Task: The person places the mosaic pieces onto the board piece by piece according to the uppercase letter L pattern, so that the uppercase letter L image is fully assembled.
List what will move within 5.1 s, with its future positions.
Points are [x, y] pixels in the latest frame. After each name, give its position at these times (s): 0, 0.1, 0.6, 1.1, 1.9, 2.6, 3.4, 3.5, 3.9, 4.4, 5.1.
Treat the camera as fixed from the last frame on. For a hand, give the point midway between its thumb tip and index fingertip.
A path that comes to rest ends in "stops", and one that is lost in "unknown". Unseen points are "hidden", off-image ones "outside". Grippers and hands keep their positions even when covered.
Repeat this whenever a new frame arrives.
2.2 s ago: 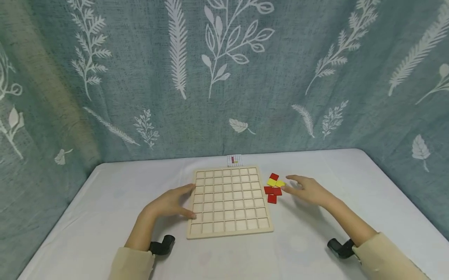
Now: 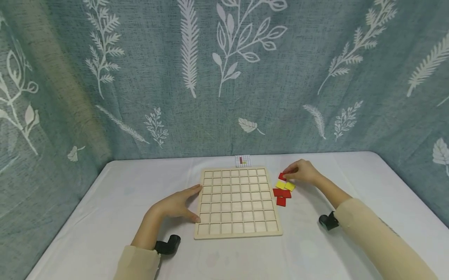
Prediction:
red square mosaic tile: [283, 177] [282, 177] [284, 174] [286, 173] [266, 175] [240, 179] [230, 181] [229, 181] stops
right hand: [273, 175] [272, 175] [274, 175] [276, 173] [255, 176] [231, 179] [220, 181] [220, 182] [219, 180] [217, 181] [221, 177]

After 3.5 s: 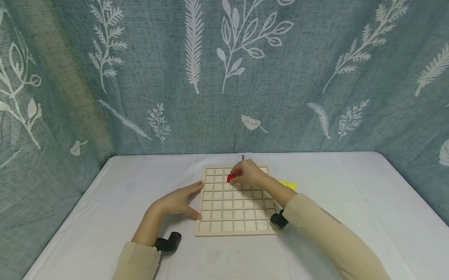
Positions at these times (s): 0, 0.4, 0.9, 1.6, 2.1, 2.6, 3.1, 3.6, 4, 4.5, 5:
right hand: [222, 179] [220, 177] [219, 178] [223, 174] [241, 177] [264, 179] [273, 183] [277, 187] [277, 191] stops

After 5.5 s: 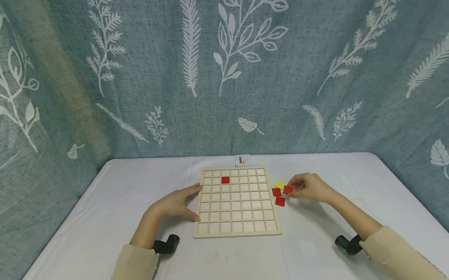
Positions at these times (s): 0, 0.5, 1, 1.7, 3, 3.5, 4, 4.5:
red square mosaic tile: [288, 190] [284, 185] [266, 186] [237, 182] [226, 187] stops
right hand: [278, 190] [273, 186] [258, 186] [229, 183] [217, 187] [218, 187] [216, 183] [227, 180]

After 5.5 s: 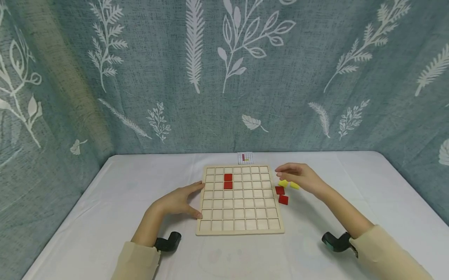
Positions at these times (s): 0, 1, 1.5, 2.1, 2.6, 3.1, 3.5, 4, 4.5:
red square mosaic tile: [283, 200] [283, 200] [283, 200] [285, 202] [287, 200] [288, 195] [280, 188] [255, 184] [234, 187]
right hand: [267, 172] [276, 192] [275, 199] [276, 201] [278, 201] [278, 195] [271, 189] [247, 185] [226, 187]

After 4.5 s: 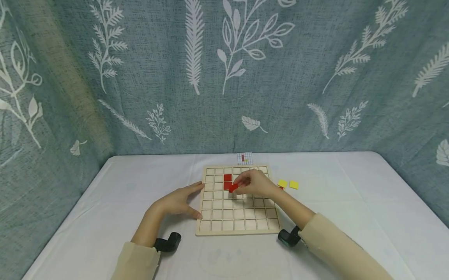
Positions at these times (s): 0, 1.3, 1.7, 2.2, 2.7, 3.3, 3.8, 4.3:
red square mosaic tile: [234, 188] [228, 194] stops
right hand: [226, 188] [219, 194] [218, 188] [225, 188] [245, 192] [265, 187] [270, 188] [269, 190]

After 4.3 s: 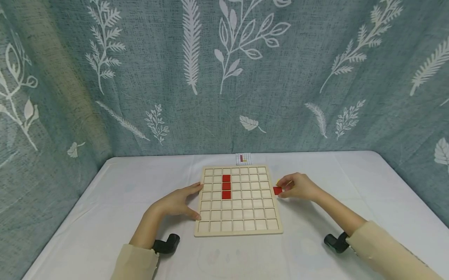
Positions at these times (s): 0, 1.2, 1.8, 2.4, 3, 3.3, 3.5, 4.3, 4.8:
red square mosaic tile: [278, 191] [280, 194] [281, 187] [272, 187] [242, 195] [233, 196] [229, 199] [226, 203] [226, 204]
right hand: [268, 190] [271, 193] [271, 188] [262, 188] [234, 194] [225, 196] [220, 199] [217, 202] [217, 203]

